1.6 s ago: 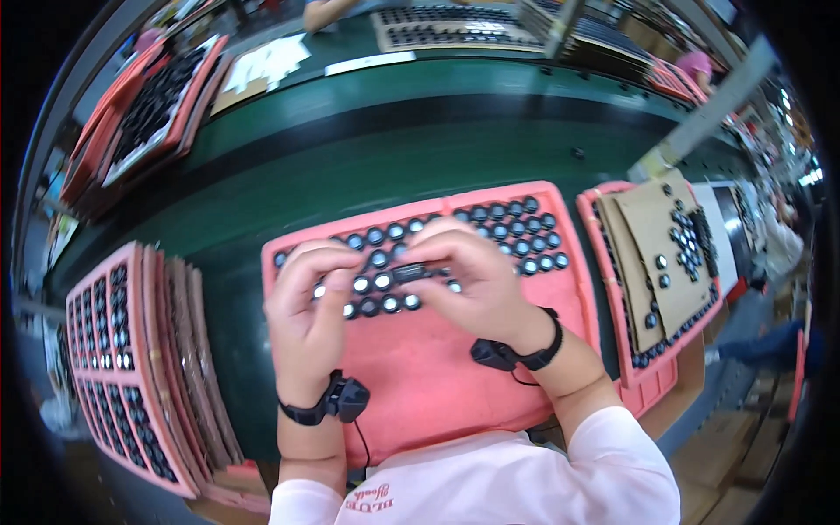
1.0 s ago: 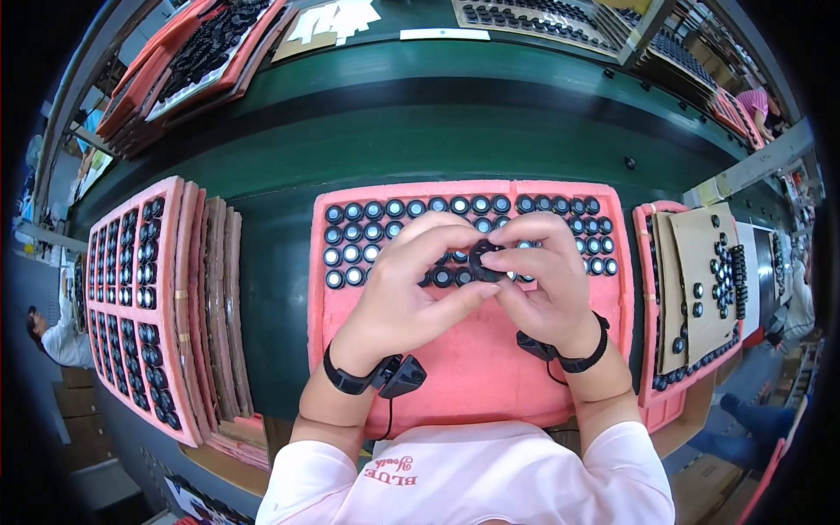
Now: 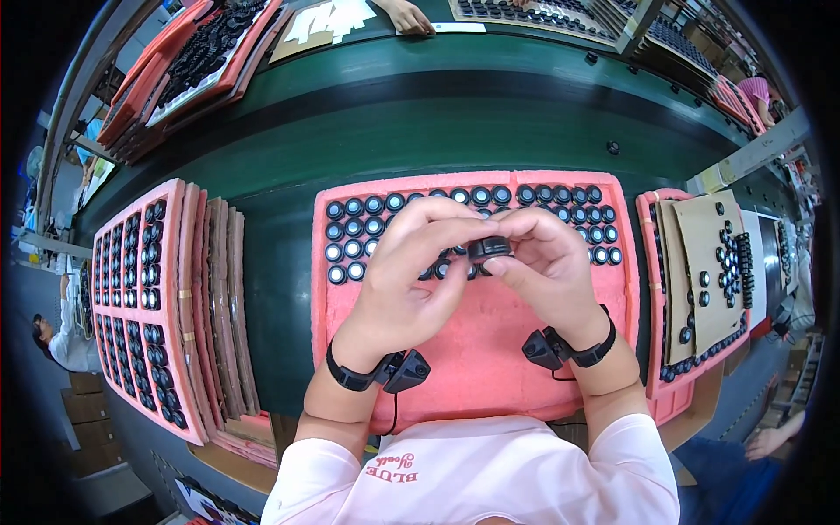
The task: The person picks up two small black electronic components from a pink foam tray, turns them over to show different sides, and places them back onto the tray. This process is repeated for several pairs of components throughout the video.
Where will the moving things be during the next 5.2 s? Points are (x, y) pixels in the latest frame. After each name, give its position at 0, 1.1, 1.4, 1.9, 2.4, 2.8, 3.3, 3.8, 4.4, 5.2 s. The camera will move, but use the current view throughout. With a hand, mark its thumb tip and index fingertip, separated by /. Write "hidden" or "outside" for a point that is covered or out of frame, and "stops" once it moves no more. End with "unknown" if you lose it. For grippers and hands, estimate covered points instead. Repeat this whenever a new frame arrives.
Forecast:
round black electronic component: (490, 248) (458, 253) (368, 290) (343, 301) hidden hidden hidden (342, 293) stops
round black electronic component: (612, 147) (612, 147) (612, 147) (612, 147) (612, 147) (523, 164) (421, 191) (517, 259) (586, 298) (498, 380)
round black electronic component: (703, 299) (703, 299) (703, 299) (703, 299) (703, 299) (703, 299) (703, 299) (703, 299) (703, 299) (570, 359)
left hand: (458, 262)/(484, 226) (421, 212)/(426, 183) (253, 209)/(274, 176) (186, 230)/(222, 184) (299, 180)/(310, 168) (385, 178)/(384, 172) (432, 195)/(430, 183) (503, 253)/(504, 240) (524, 275)/(527, 262) (466, 353)/(470, 340)
right hand: (486, 267)/(487, 234) (467, 266)/(463, 241) (385, 295)/(376, 281) (362, 307)/(356, 302) (417, 221)/(416, 202) (543, 142)/(542, 128) (447, 198)/(429, 167) (567, 271)/(573, 243) (699, 324)/(709, 310) (560, 362)/(566, 336)

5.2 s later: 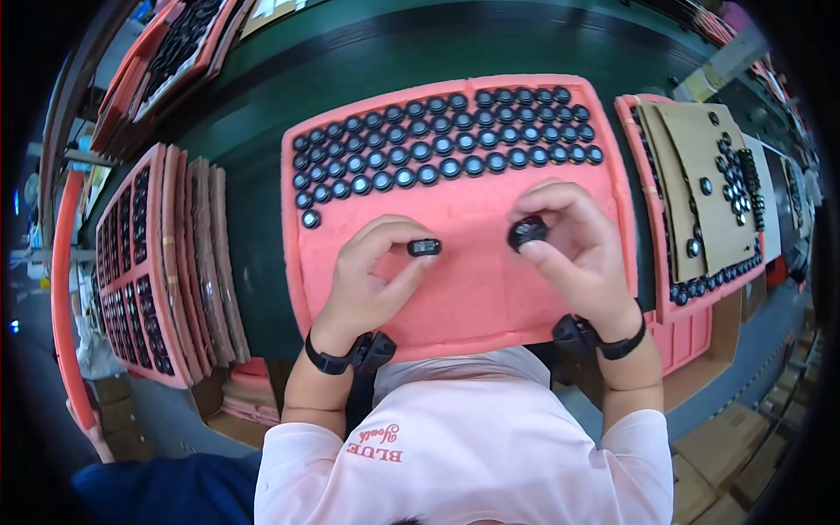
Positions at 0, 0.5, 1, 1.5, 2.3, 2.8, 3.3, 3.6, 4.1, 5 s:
round black electronic component: (423, 247) (381, 230) (400, 221) (395, 211) (391, 236) (386, 244) (388, 241) (391, 240) (392, 243) (400, 244)
round black electronic component: (528, 234) (436, 221) (440, 215) (436, 207) (432, 223) (437, 233) (433, 232) (433, 231) (431, 235) (440, 232)
left hand: (426, 257)/(426, 239) (402, 246)/(398, 222) (408, 233)/(406, 214) (406, 214)/(403, 198) (405, 241)/(403, 219) (404, 264)/(378, 210) (403, 262)/(382, 215) (405, 264)/(393, 229) (407, 253)/(399, 221) (412, 254)/(405, 234)
right hand: (522, 244)/(523, 212) (440, 238)/(434, 212) (441, 229)/(439, 208) (438, 217)/(439, 200) (440, 242)/(434, 215) (448, 252)/(445, 212) (445, 255)/(441, 212) (446, 254)/(438, 221) (440, 245)/(433, 221) (442, 244)/(430, 228)

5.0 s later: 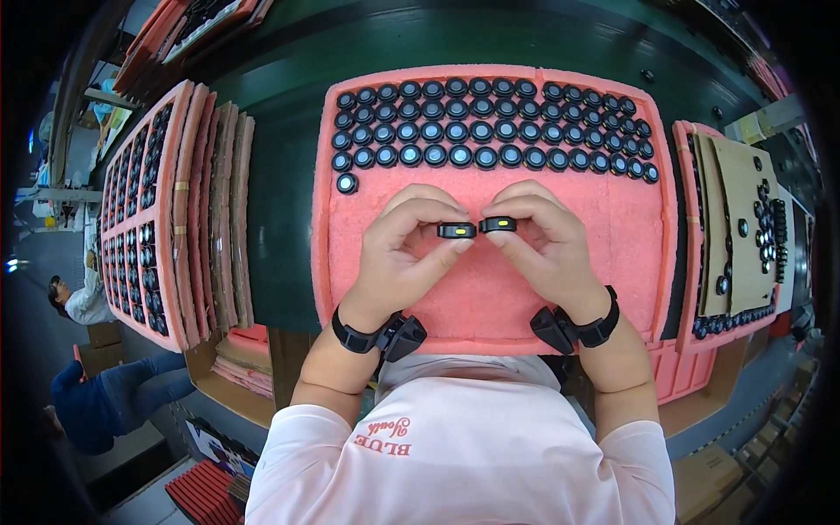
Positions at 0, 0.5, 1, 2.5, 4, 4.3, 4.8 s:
round black electronic component: (457, 230) (441, 233) (442, 231) (364, 194) (363, 184) stops
round black electronic component: (499, 224) (487, 225) (485, 225) (388, 193) (386, 181) stops
round black electronic component: (717, 112) (717, 112) (717, 112) (717, 112) (717, 112) (713, 114) (700, 123)
left hand: (461, 242)/(458, 219) (436, 237)/(429, 221) (435, 229)/(429, 216) (360, 198)/(362, 186) (282, 263)/(279, 247) (286, 245)/(287, 232) (297, 241)/(296, 229)
right hand: (493, 237)/(485, 218) (475, 235)/(475, 212) (477, 231)/(475, 212) (407, 191)/(403, 182) (544, 57)/(535, 48) (621, 67)/(611, 58) (633, 79)/(626, 72)

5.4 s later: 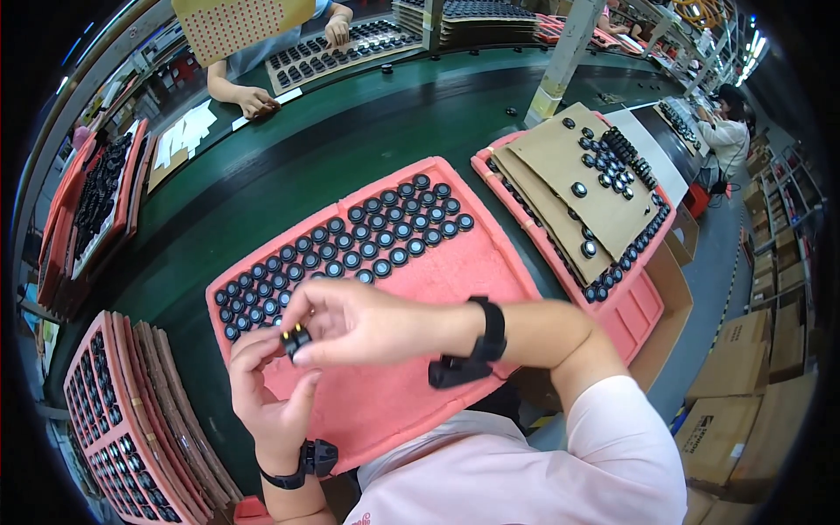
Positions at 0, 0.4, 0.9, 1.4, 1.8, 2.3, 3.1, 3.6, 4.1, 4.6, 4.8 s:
round black electronic component: (290, 344) (292, 349) (292, 354) (289, 350) (289, 351) (297, 350) (304, 352) (306, 355) (309, 358) (281, 356) (239, 356)
round black electronic component: (302, 339) (321, 325) (321, 340) (312, 337) (311, 340) (317, 338) (325, 337) (325, 342) (328, 345) (329, 346) (321, 340)
left hand: (299, 363)/(278, 350) (313, 358)/(304, 339) (320, 360)/(306, 340) (321, 365)/(301, 341) (323, 368)/(288, 335) (323, 367)/(305, 344) (325, 361)/(317, 340) (330, 361)/(315, 341) (332, 360)/(317, 349) (302, 355)/(286, 345) (254, 358)/(239, 343)
right hand: (306, 360)/(289, 333) (328, 339)/(313, 319) (345, 353)/(331, 332) (347, 352)/(330, 326) (347, 354)/(331, 320) (350, 351)/(333, 325) (347, 349)/(332, 331) (344, 353)/(330, 334) (346, 350)/(339, 330) (344, 349)/(335, 332) (336, 342)/(322, 328)

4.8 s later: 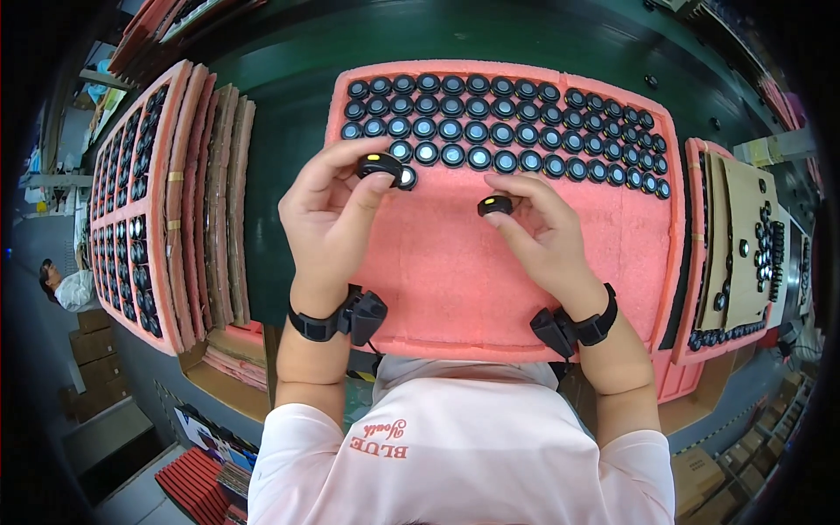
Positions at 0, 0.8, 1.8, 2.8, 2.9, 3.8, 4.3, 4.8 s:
round black electronic component: (379, 167) (431, 192) (430, 179) stops
round black electronic component: (495, 206) (461, 193) (460, 182) (460, 182) (460, 182) hidden hidden hidden
round black electronic component: (651, 81) (651, 81) hidden (496, 155) (471, 162) (527, 182) (495, 210) (496, 199)
round black electronic component: (715, 123) (715, 123) (715, 123) (715, 123) (713, 125) (648, 173) (538, 209) (536, 210)
left hand: (389, 178)/(380, 148) (419, 194)/(431, 180) (422, 196)/(424, 173) (460, 177)/(473, 143) (430, 184)/(439, 149) (477, 201)/(476, 172) (491, 226)/(496, 197) (484, 235)/(482, 175)
right hand: (492, 214)/(491, 190) (482, 199)/(474, 191) (603, 68)/(598, 59) (626, 77)/(626, 61) (648, 82)/(644, 66) (579, 177)/(575, 148) (525, 233)/(539, 200) (523, 240)/(550, 201)

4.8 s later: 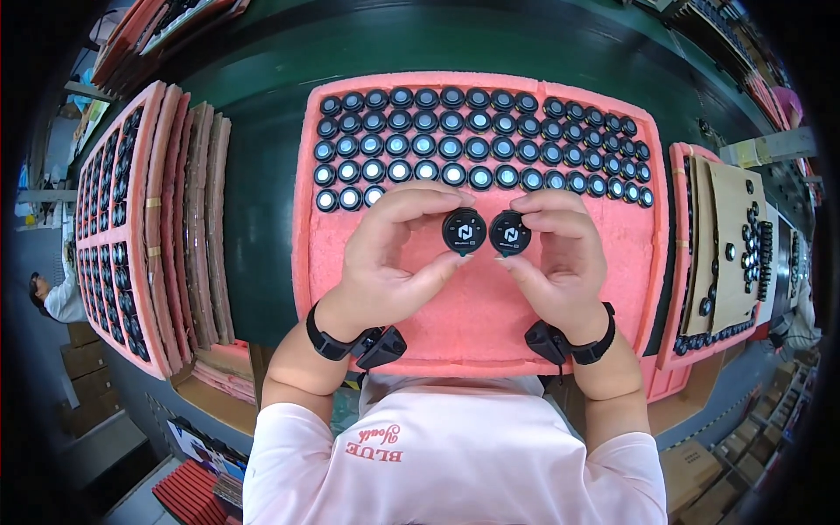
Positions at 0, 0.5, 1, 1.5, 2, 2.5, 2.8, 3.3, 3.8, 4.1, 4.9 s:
round black electronic component: (463, 230) (465, 230) (465, 225) (461, 233) (460, 232) (467, 230) (471, 229) (472, 226) (475, 216) (448, 190) (417, 169)
round black electronic component: (509, 232) (507, 231) (506, 229) (503, 233) (505, 238) (504, 238) (504, 239) (502, 237) (505, 230) (503, 222) (519, 192)
left hand: (456, 258)/(452, 200) (452, 255)/(452, 205) (466, 251)/(464, 200) (451, 246)/(466, 219) (462, 249)/(468, 220) (471, 244)/(474, 223) (476, 247)/(476, 226) (477, 245)/(477, 224) (472, 231)/(477, 203) (442, 203)/(446, 172) (407, 182)/(403, 157)
right hand: (497, 261)/(523, 223) (493, 263)/(521, 220) (504, 246)/(520, 213) (495, 250)/(500, 221) (497, 251)/(495, 223) (500, 251)/(513, 218) (501, 244)/(512, 221) (502, 242)/(510, 221) (502, 235)/(511, 212) (501, 231)/(501, 198) (528, 205)/(525, 183)

